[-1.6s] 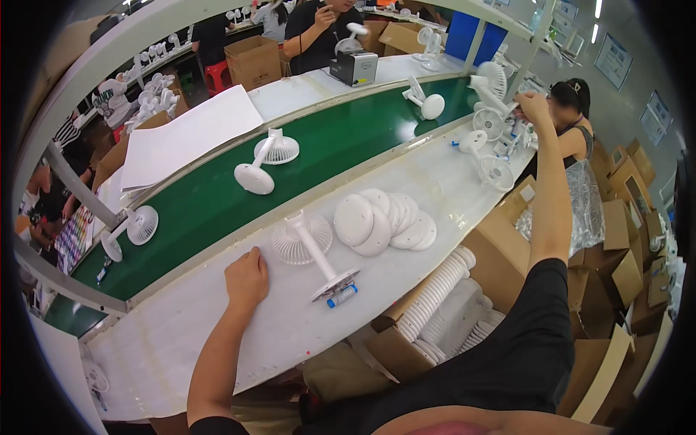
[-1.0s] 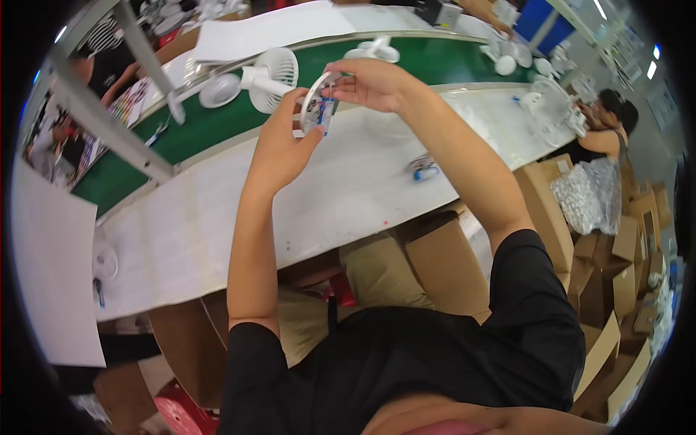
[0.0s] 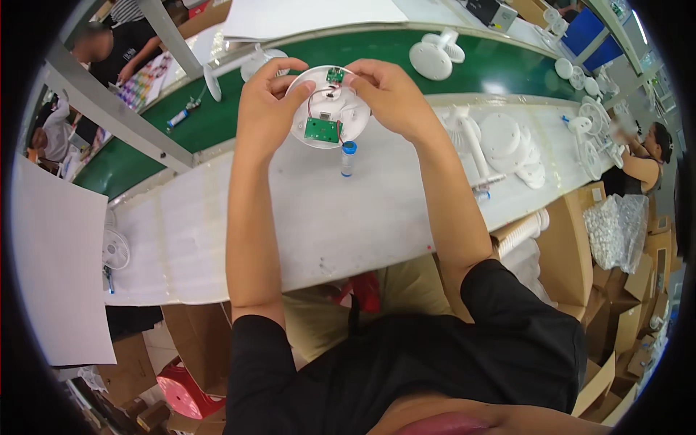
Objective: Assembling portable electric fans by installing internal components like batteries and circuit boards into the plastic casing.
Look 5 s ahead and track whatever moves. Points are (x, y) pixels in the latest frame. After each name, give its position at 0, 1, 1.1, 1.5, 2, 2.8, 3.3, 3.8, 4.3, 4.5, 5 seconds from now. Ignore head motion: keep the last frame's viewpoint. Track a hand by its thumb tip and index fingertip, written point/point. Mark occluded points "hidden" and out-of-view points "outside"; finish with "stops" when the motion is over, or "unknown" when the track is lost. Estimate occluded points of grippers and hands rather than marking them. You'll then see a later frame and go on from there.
white portable fan: (328, 105) (312, 116) (312, 113) (336, 98) (351, 98) (350, 85) (327, 79) (342, 79) (348, 70) (338, 66) (334, 68)
blue cylindrical battery: (348, 159) (314, 202) (317, 200) (328, 182) (382, 173) (391, 148) (372, 112) (352, 65) (354, 55) (339, 57) (331, 48)
left hand: (310, 95)/(308, 79) (322, 131)/(291, 122) (323, 135)/(296, 123) (304, 94)/(305, 87) (324, 87)/(322, 68) (321, 89)/(316, 76) (296, 82)/(289, 75) (316, 88)/(310, 76) (322, 79)/(317, 63) (318, 72)/(311, 57) (300, 72)/(291, 60)
right hand: (354, 88)/(346, 77) (344, 77)/(335, 62) (344, 74)/(333, 61) (366, 64)/(350, 44) (351, 71)/(336, 68) (386, 59)/(370, 45) (378, 98)/(359, 81) (373, 62)/(366, 54) (371, 53)/(365, 45) (355, 51)/(346, 41) (365, 56)/(346, 36)

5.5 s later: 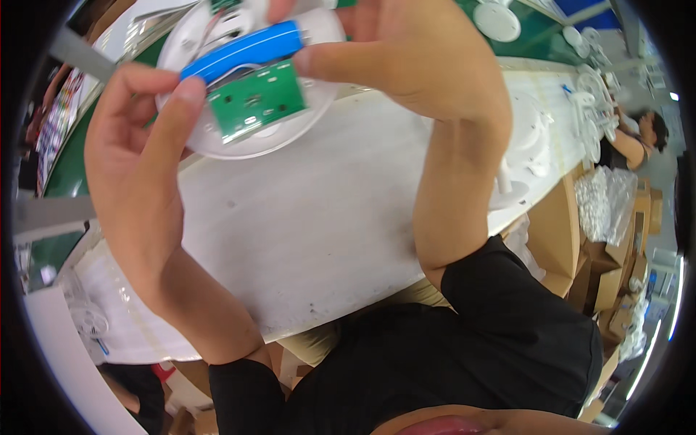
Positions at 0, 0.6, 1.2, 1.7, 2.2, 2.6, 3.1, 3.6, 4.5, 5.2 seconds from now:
white portable fan: (250, 76) (253, 44) (279, 41) (155, 84) (263, 28) (279, 14) (280, 26) (286, 50) (234, 19) (279, 66)
round white base cover: (524, 120) (524, 120) (511, 61) outside outside outside (278, 14) (280, 45) (255, 74) (320, 138)
blue cylindrical battery: (241, 54) (238, 21) (280, 28) (147, 74) hidden hidden hidden hidden hidden hidden
left hand: (187, 97)/(175, 80) (190, 47)/(192, 37) (227, 53)/(221, 4) (118, 109)/(105, 75) (233, 44)/(219, 15) (251, 39)/(232, 7) (247, 50)/(231, 17) (253, 84)/(234, 43) (234, 132)/(171, 54) (291, 199)/(242, 93)
right hand: (300, 52)/(266, 29) (503, 59)/(507, 53) (515, 69)/(525, 46) outside outside outside outside (340, 0)/outside (335, 52)/outside (327, 179)/(297, 68)

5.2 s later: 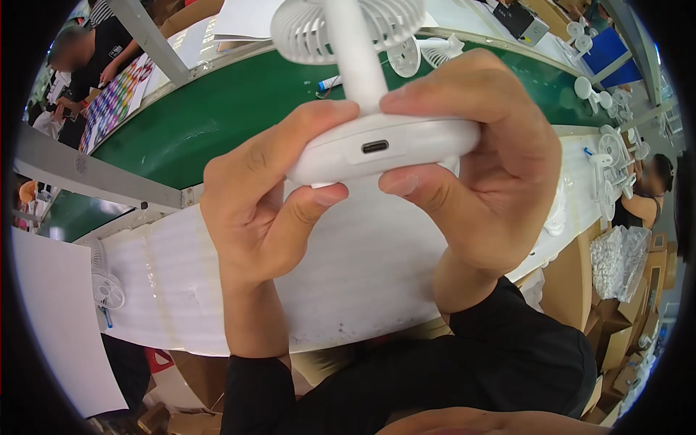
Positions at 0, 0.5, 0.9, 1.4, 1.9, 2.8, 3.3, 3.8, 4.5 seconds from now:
white portable fan: (364, 92) (323, 94) (311, 141) (292, 138) (295, 119) (366, 96) (393, 99) (403, 119) (281, 74)
round white base cover: (383, 159) (320, 177) (233, 211) (221, 208) (226, 198) (270, 211) (280, 232) (272, 238) (274, 109)
left hand: (349, 206)/(323, 108) (170, 135)/(243, 109) (80, 187)/(154, 141) (65, 211)/(158, 138) (115, 203)/(213, 162) (123, 163)/(237, 148) (127, 222)/(271, 146) (107, 286)/(259, 102) (161, 95)/(172, 85)
right hand: (388, 190)/(389, 95) (339, 200)/(335, 121) (282, 221)/(232, 122) (261, 213)/(217, 126) (256, 205)/(223, 119) (308, 227)/(257, 82) (322, 252)/(257, 72) (329, 288)/(267, 67) (296, 122)/(281, 98)

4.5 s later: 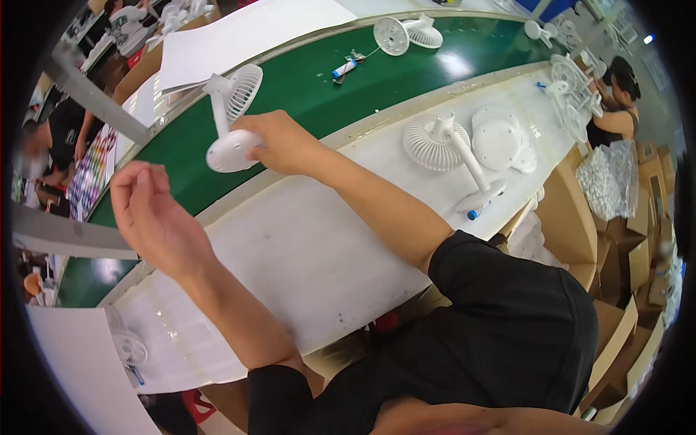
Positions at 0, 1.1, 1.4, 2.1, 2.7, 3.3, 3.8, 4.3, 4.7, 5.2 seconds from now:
white portable fan: (231, 117) (364, 53) stops
round white base cover: (234, 152) (277, 100) stops
white portable fan: hidden (587, 84) (587, 84) (587, 84) (587, 84) (587, 84) (587, 84) (576, 93) (597, 97) (584, 115)
blue cylindrical battery: hidden hidden hidden hidden hidden hidden hidden (565, 119) (572, 136) (583, 168)
left hand: (133, 176)/(139, 164) (342, 175)/(338, 175) (339, 179)/(338, 175) (342, 187)/(340, 182) (360, 181)/(356, 180) (336, 188)/(334, 187) (341, 186)/(338, 184) (341, 183)/(337, 182) (358, 170)/(350, 173) (352, 171)/(343, 175)
right hand: (258, 156)/(237, 139) (563, 121)/(565, 112) (558, 88)/(559, 87) (564, 83)/(565, 85) (574, 99)/(577, 98) (570, 116)/(575, 102) (567, 120)/(569, 106) (579, 102)/(580, 100) (603, 109)/(602, 105) (605, 132)/(604, 112)

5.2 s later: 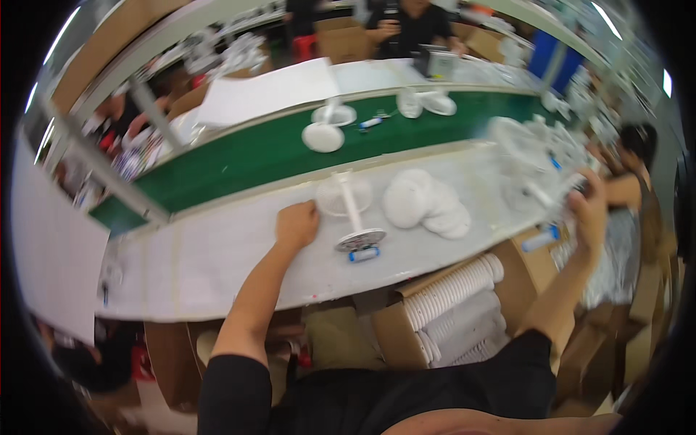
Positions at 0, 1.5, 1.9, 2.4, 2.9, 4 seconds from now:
white portable fan: (538, 174) (201, 315) (211, 317) (228, 325) (209, 317) (210, 330)
blue cylindrical battery: (541, 238) (225, 328) (261, 320) (266, 343) hidden (251, 346)
left hand: (312, 213)/(307, 215) (199, 312)/(190, 293) (197, 304)/(192, 288) (211, 292)/(209, 282) (251, 314)/(239, 302) (224, 313)/(221, 308)
right hand: (570, 192)/(573, 171) (238, 322)/(228, 291) (266, 336)/(258, 303) (264, 321)/(256, 306) (253, 321)/(245, 309) (257, 322)/(255, 293)

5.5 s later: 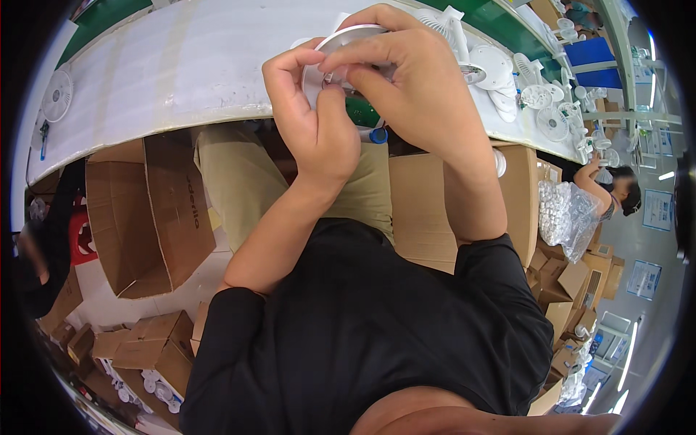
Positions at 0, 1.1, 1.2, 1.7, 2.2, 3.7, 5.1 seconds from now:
white portable fan: (350, 74) (378, 63) (376, 63) (373, 55) (360, 52) (324, 38) (400, 65)
round white base cover: (489, 66) (489, 66) (489, 66) (489, 66) (489, 66) (482, 86) (429, 89)
blue cylindrical battery: (373, 136) (393, 145) (395, 124) (375, 58) (355, 54) (320, 42) hidden
left hand: (335, 85)/(320, 49) (337, 73)/(342, 59) (336, 77)/(342, 61) (337, 68)/(344, 48) (320, 66)/(332, 39) (276, 49)/(277, 7) (368, 148)/(302, 67)
right hand: (357, 70)/(342, 69) (403, 139)/(393, 116) (407, 123)/(395, 100) (389, 62)/(395, 52) (378, 49)/(378, 47) (487, 87)/(502, 71) (428, 110)/(442, 58)

